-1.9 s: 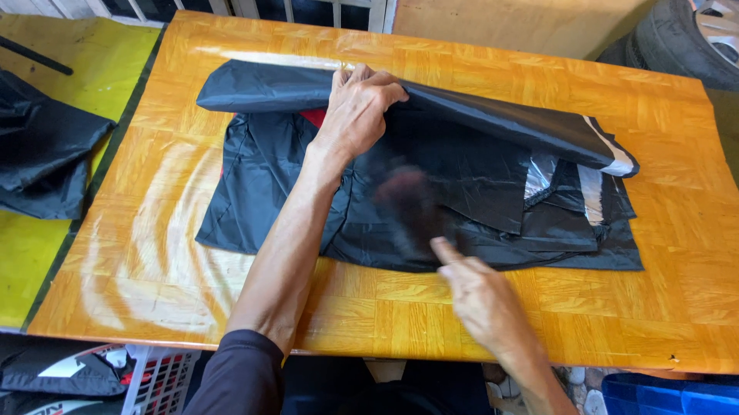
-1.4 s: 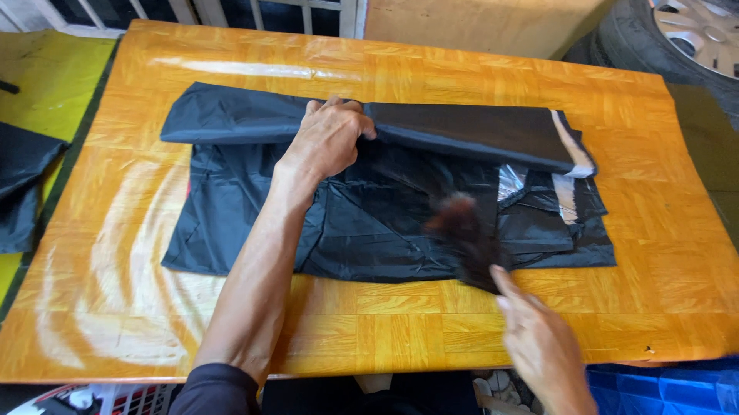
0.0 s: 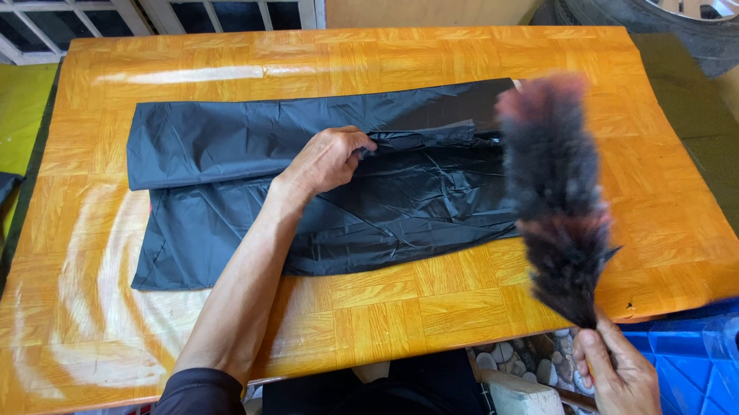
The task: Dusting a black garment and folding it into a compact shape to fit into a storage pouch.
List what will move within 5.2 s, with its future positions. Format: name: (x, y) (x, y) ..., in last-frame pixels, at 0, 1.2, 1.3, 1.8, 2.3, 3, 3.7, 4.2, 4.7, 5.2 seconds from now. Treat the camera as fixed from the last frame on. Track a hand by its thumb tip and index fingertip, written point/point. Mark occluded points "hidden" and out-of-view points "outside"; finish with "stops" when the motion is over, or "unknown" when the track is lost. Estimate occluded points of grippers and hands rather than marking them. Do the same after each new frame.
black garment: (352, 194) (351, 174) (352, 170) (345, 183) (346, 184) (336, 186) (348, 185) (355, 177) stops
black and red feather duster: (566, 248) (429, 224) (375, 235) (503, 222) (603, 205) (561, 262) (487, 277) (476, 283) (376, 218) (487, 213)
left hand: (349, 152)/(374, 145) (333, 127)/(370, 100) (331, 127)/(370, 101) (325, 148)/(367, 131) (425, 281)/(416, 233) (373, 140)/(385, 133) (351, 150)/(368, 144) (344, 154)/(360, 132) (334, 130)/(346, 131) (342, 130)/(345, 127)
right hand: (587, 332)/(588, 296) (474, 300)/(465, 264) (441, 289)/(431, 251) (538, 302)/(531, 265) (602, 273)/(625, 251) (609, 356)/(588, 352) (552, 349)/(542, 315) (546, 358)/(528, 325) (435, 281)/(427, 242) (515, 292)/(513, 257)

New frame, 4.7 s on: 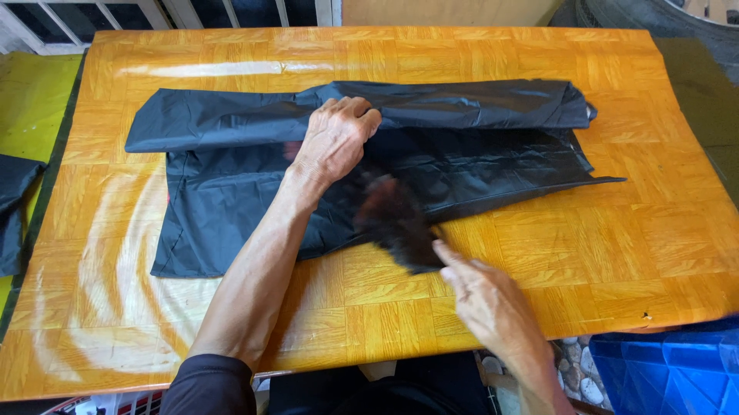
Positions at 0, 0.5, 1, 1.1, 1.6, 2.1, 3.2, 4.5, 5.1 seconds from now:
black garment: (367, 167) (369, 170) (375, 156) (375, 166) (363, 171) (356, 178) (355, 176) (363, 174) (356, 171)
black and red feather duster: (390, 217) (502, 215) (317, 231) (306, 241) (479, 210) (649, 185) stops
left hand: (351, 128)/(364, 129) (360, 128)/(363, 125) (350, 116)/(361, 122) (350, 122)/(362, 126) (342, 131)/(355, 128) (346, 147)/(363, 142) (351, 125)/(331, 125) (370, 193)/(356, 168) (350, 104)/(323, 95)
right hand: (447, 281)/(440, 242) (528, 295)/(527, 260) (370, 268)/(351, 237) (361, 274)/(336, 242) (512, 288)/(502, 250) (645, 250)/(655, 234) (635, 232)/(662, 223) (420, 120)/(416, 99) (426, 124)/(412, 125)

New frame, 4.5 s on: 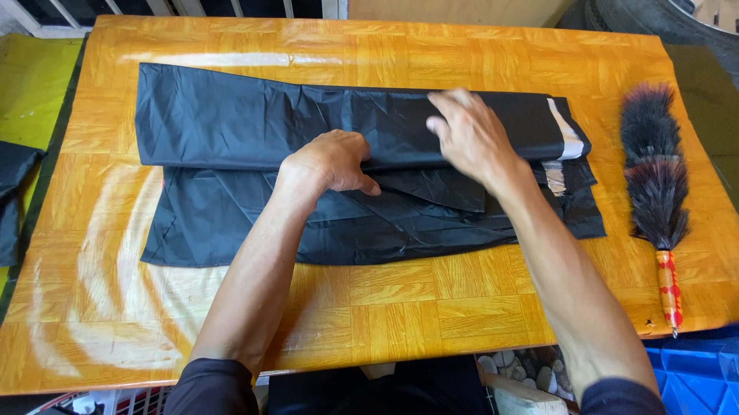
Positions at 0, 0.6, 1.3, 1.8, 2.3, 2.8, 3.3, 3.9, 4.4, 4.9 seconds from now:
black garment: (369, 173) (366, 172) (373, 176) (375, 172) (375, 172) (375, 172) (375, 172) (378, 170) (381, 165) (377, 196)
left hand: (378, 193)/(364, 167) (367, 104)/(340, 94) (377, 189)/(358, 147) (374, 194)/(344, 140) (264, 143)/(217, 125) (258, 144)/(207, 125) (264, 146)/(210, 125) (384, 251)/(371, 186) (328, 233)/(331, 205) (304, 206)/(327, 185)
right hand: (431, 120)/(427, 99) (439, 126)/(425, 126) (406, 188)/(420, 152) (364, 169)/(382, 128) (351, 163)/(364, 130) (419, 159)/(431, 125) (426, 251)/(406, 225) (402, 220)/(394, 210) (416, 217)/(401, 209) (539, 172)/(521, 175)

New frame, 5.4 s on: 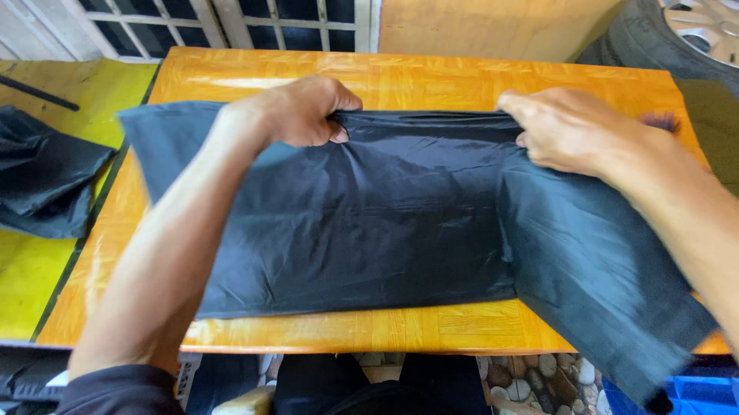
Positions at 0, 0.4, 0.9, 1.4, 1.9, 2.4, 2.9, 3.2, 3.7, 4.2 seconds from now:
black garment: (398, 210) (399, 210) (370, 203) (374, 199) (379, 200) (390, 179) stops
left hand: (340, 138)/(342, 133) (339, 141)/(357, 140) (334, 141)/(340, 134) (344, 133)/(347, 129) (353, 131)/(360, 116) (397, 229)/(370, 190) (332, 220)/(294, 177) (318, 209)/(282, 175) (278, 188)/(236, 165) (276, 185)/(228, 165)
right hand: (524, 142)/(523, 128) (530, 137)/(522, 112) (411, 188)/(423, 160) (445, 171)/(464, 149) (448, 188)/(465, 164) (447, 192)/(463, 166) (453, 197)/(469, 170) (452, 198)/(469, 168) (448, 187)/(466, 168) (444, 185)/(465, 162)

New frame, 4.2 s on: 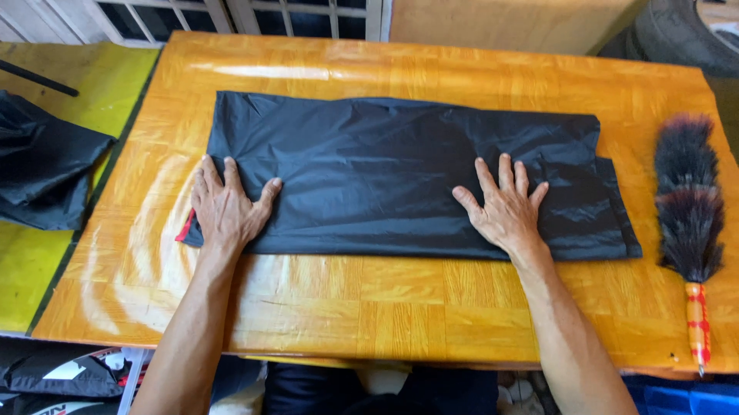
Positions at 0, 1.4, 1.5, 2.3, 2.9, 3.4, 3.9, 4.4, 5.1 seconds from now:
left hand: (279, 182)/(230, 159) (404, 210)/(379, 161) (404, 213)/(380, 164) (406, 214)/(378, 162) (408, 213)/(379, 158) (413, 211)/(380, 158) (414, 213)/(381, 159) (405, 214)/(385, 162) (445, 252)/(426, 200)
right hand: (456, 188)/(479, 163) (412, 120)/(426, 100) (390, 137)/(402, 113) (392, 199)/(406, 161) (421, 220)/(432, 163) (530, 219)/(549, 182) (596, 202)/(604, 183) (427, 185)/(434, 157) (436, 182)/(443, 154)

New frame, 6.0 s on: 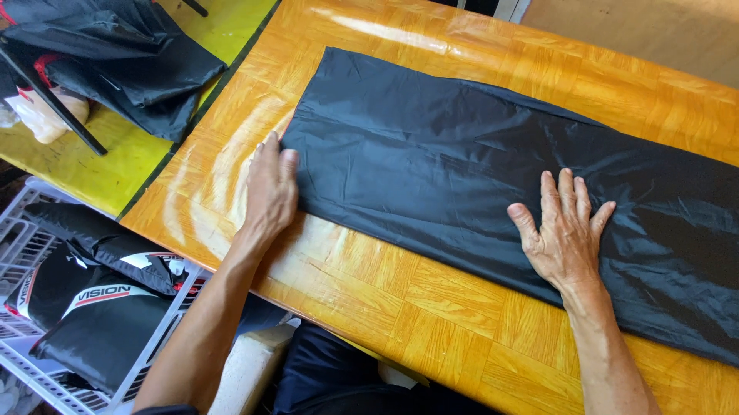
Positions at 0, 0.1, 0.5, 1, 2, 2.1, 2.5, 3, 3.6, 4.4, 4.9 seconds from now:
left hand: (290, 151)/(272, 132) (266, 155)/(262, 140) (260, 157)/(251, 142) (265, 168)/(265, 160) (491, 202)/(491, 157) (492, 202)/(492, 157) (490, 202)/(488, 153) (486, 202)/(484, 152) (489, 203)/(487, 153) (504, 223)/(489, 153) (495, 205)/(486, 154)
right hand: (514, 208)/(546, 176) (498, 218)/(543, 175) (495, 221)/(543, 175) (495, 222)/(543, 175) (496, 219)/(545, 176) (495, 216)/(546, 176) (495, 188)/(518, 154) (503, 124)/(545, 113) (627, 154)/(667, 150) (563, 250)/(601, 213) (608, 231)/(659, 204)

